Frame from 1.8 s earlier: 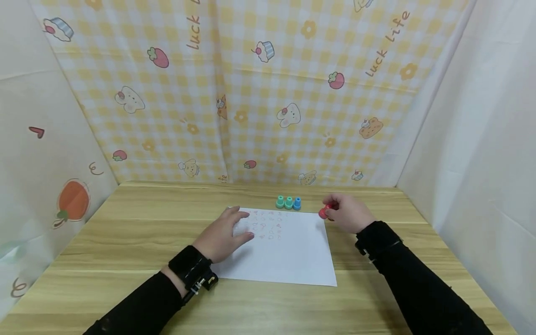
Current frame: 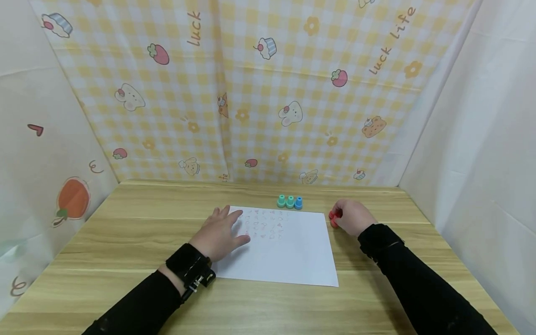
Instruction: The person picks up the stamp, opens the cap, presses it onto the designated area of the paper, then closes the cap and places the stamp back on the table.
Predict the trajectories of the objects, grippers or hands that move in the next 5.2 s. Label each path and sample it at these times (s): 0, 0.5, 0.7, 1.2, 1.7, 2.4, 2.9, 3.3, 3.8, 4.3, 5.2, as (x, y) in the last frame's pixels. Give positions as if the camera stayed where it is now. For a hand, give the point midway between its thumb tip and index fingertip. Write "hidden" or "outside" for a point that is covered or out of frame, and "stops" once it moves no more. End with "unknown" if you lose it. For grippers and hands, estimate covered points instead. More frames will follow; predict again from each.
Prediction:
blue stamp: (299, 202) (299, 202) (299, 202) (299, 202) (299, 202) (297, 204) (297, 203) (297, 203) (303, 197) (294, 201) (266, 218)
right hand: (332, 221) (332, 220) (336, 212) (308, 198) (298, 197) (295, 199) (296, 201) (297, 201) (302, 197) (294, 203) (267, 220)

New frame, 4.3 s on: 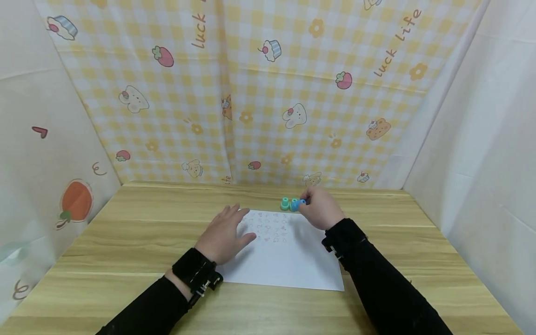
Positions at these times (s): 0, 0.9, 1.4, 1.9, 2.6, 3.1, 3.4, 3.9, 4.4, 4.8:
blue stamp: (298, 204) (270, 221) (264, 225) (265, 224) (267, 225) (266, 226) (266, 225) (267, 225) (281, 211) (288, 209)
blue stamp cap: hidden (265, 223) (258, 226) (259, 226) (258, 227) (258, 229) (258, 228) (257, 227) (253, 221) (251, 220)
left hand: (248, 223) (258, 226) (261, 228) (261, 230) (260, 233) (258, 234) (258, 234) (259, 233) (254, 225) (252, 223)
right hand: (299, 205) (272, 222) (265, 226) (258, 227) (256, 230) (256, 231) (255, 230) (256, 229) (273, 211) (283, 206)

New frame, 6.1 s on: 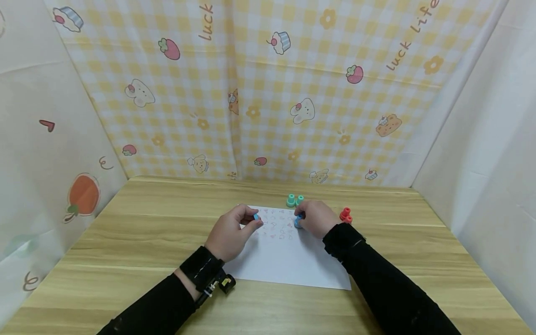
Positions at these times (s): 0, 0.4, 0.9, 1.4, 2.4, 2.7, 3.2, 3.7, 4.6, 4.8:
blue stamp: (298, 221) (298, 221) (298, 222) (298, 223) (297, 222) (297, 221) (297, 222) (297, 222) (288, 215) (279, 221)
right hand: (294, 221) (293, 221) (293, 223) (293, 223) (292, 224) (293, 224) (292, 224) (293, 222) (285, 219) (277, 225)

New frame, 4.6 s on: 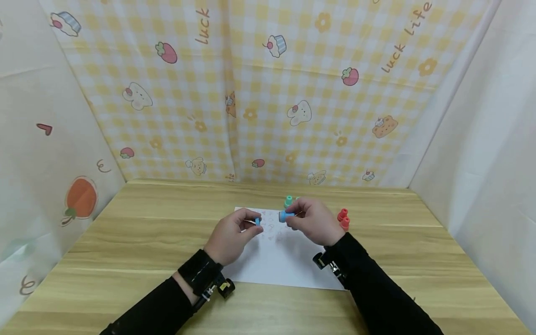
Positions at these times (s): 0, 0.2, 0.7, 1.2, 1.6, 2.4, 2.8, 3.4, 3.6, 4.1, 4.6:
blue stamp: (286, 216) (277, 223) (272, 226) (270, 227) (271, 227) (270, 229) (269, 231) (269, 230) (272, 229) (310, 219) (335, 220)
blue stamp cap: (258, 221) (260, 224) (263, 225) (264, 227) (264, 227) (264, 229) (263, 231) (263, 231) (267, 231) (306, 222) (331, 223)
left hand: (259, 225) (261, 227) (264, 229) (266, 231) (266, 231) (266, 235) (266, 236) (267, 237) (267, 234) (257, 228) (249, 228)
right hand: (283, 220) (274, 226) (270, 229) (268, 231) (268, 232) (267, 234) (266, 235) (265, 235) (268, 232) (306, 219) (331, 220)

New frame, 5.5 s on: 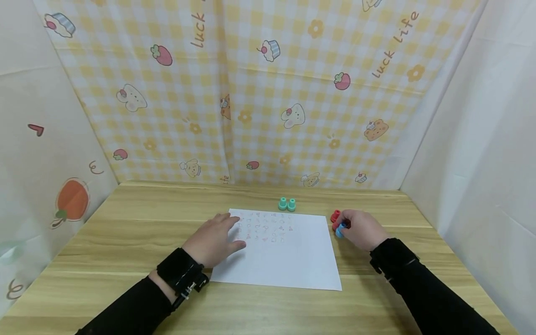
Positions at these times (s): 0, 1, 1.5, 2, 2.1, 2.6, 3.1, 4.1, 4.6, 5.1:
right hand: (336, 232) (336, 235) (336, 235) (336, 234) (338, 232) (324, 216) (297, 201) (287, 202) stops

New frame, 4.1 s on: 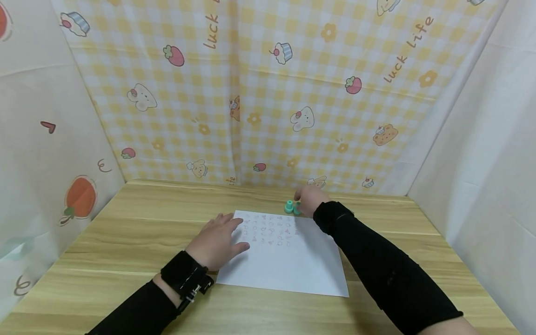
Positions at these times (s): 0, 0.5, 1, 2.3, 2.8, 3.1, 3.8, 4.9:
mint green stamp: (297, 208) (297, 209) (296, 209) (299, 206) (287, 213) (281, 218) (268, 230) (261, 234)
right hand: (294, 205) (294, 206) (294, 206) (297, 206) (287, 213) (281, 219) (268, 231) (260, 235)

